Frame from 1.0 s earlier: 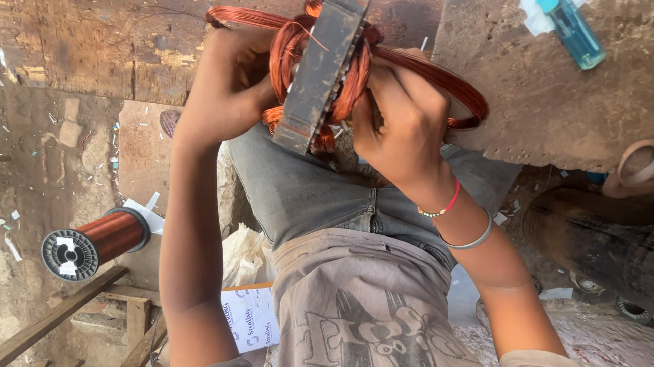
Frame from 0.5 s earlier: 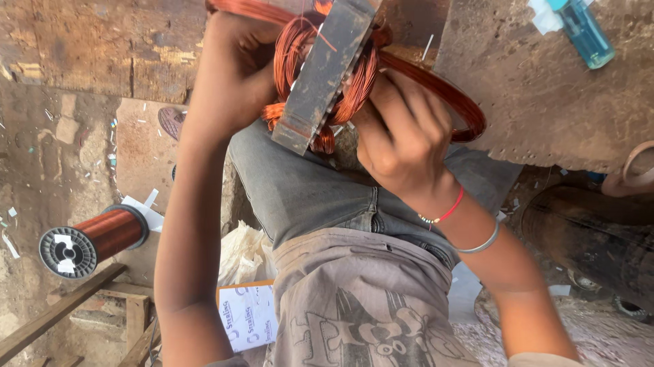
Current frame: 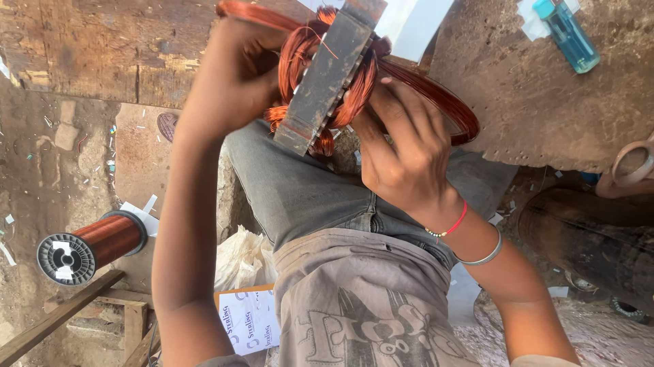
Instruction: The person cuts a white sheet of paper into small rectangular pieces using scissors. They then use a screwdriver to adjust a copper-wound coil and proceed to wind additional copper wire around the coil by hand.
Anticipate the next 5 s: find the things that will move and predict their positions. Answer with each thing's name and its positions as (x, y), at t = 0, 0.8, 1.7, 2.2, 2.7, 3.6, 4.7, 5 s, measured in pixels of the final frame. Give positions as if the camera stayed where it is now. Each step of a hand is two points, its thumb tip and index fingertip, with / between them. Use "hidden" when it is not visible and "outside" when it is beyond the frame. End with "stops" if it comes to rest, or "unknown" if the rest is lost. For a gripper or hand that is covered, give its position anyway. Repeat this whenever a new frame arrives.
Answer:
copper-wound motor stator: (329, 77) (338, 74) (360, 73) (356, 67) (356, 67) (356, 67) (346, 80) (357, 84)
white sheet of paper: (409, 20) (409, 20) (409, 20) hidden hidden (632, 220) (624, 190) (624, 190)
left hand: (310, 63)/(318, 52) (270, 75)/(277, 59) (382, 18)/(359, 58) (224, 100)/(220, 109) (483, 229)/(508, 212) outside (297, 37)/(339, 28) (308, 54)/(337, 47)
right hand: (366, 124)/(358, 102) (381, 159)/(377, 136) (401, 114)/(402, 89) unknown

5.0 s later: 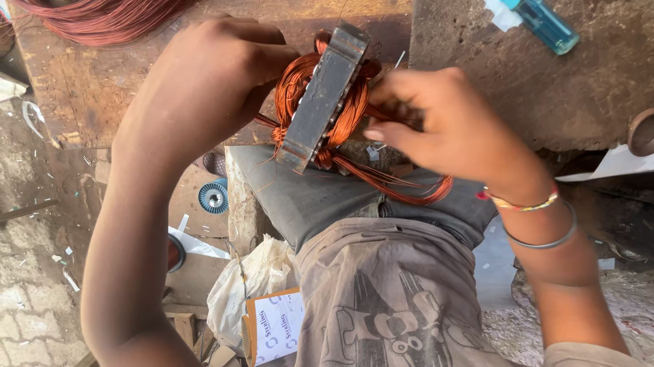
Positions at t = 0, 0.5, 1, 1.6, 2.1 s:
left hand: (273, 77)/(298, 67) (281, 95)/(288, 85) (282, 92)/(292, 87) (278, 94)/(291, 87) (292, 102)/(303, 84)
right hand: (375, 130)/(371, 107) (427, 151)/(414, 124) (352, 125)/(344, 111) (349, 125)/(337, 109) (346, 131)/(339, 109)

